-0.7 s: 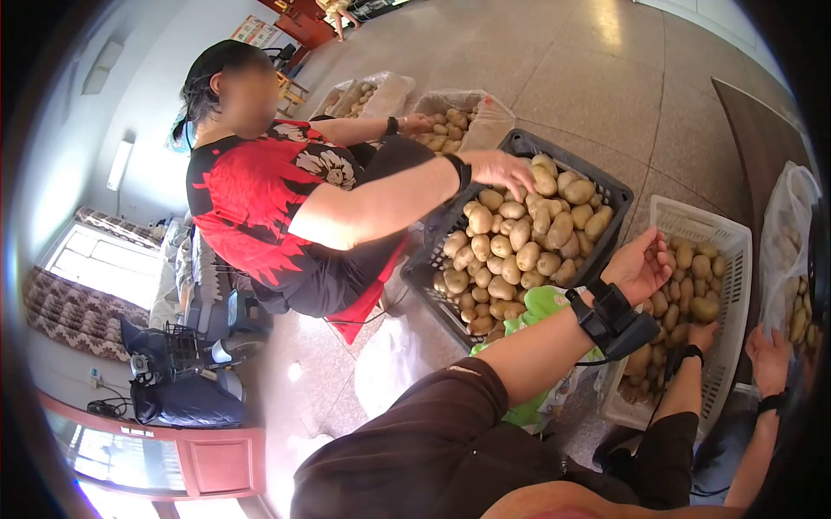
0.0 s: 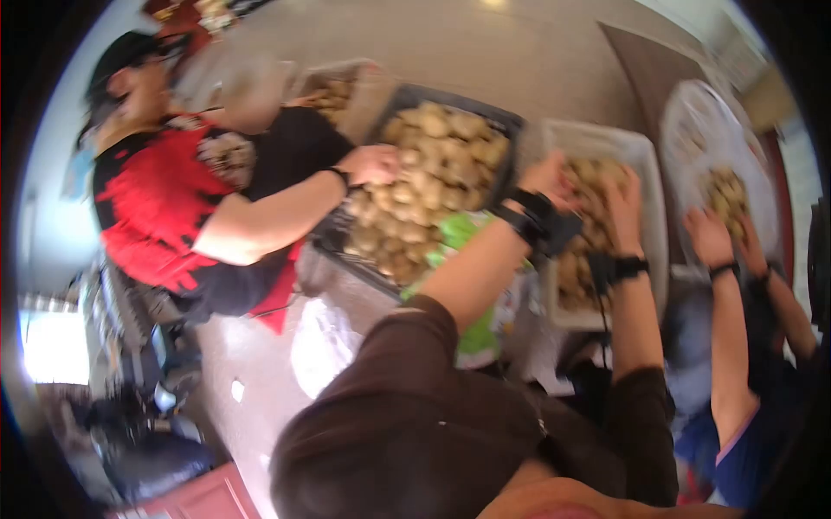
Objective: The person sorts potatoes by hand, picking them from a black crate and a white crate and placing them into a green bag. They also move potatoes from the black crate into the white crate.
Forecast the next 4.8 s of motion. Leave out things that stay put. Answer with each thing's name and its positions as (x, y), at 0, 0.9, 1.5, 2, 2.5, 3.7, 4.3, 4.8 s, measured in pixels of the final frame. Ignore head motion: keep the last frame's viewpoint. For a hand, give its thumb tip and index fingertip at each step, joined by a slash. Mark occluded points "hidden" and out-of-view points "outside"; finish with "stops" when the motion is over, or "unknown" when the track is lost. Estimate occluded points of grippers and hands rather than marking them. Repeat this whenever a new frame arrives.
oval tan potato: hidden hidden hidden hidden (573, 284) (608, 196) (533, 158) (455, 151)
light brown potato: (610, 174) (432, 160) hidden hidden hidden hidden hidden hidden
left hand: (560, 152)/(569, 169) (439, 143)/(457, 146) (503, 128)/(511, 137) (521, 126)/(526, 133) (535, 129)/(542, 134) (566, 150)/(568, 160) (528, 134)/(538, 142) (474, 130)/(478, 134)
right hand: (606, 181)/(614, 169) (561, 296)/(568, 300) (560, 296)/(567, 301) (560, 297)/(567, 299) (576, 277)/(577, 279) (598, 209)/(615, 190) (572, 301)/(576, 303) (573, 307)/(574, 309)

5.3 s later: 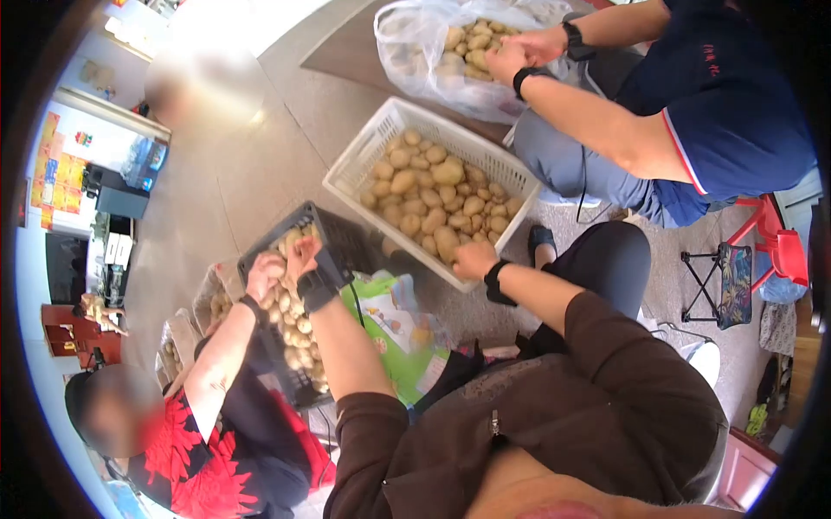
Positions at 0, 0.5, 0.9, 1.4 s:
left hand: (291, 240)/(296, 240) (299, 214)/(305, 218) (297, 216)/(303, 218) (314, 210)/(325, 210)
right hand: (456, 262)/(463, 259) (434, 232)/(438, 225) (430, 242)/(438, 225) (404, 202)/(416, 195)

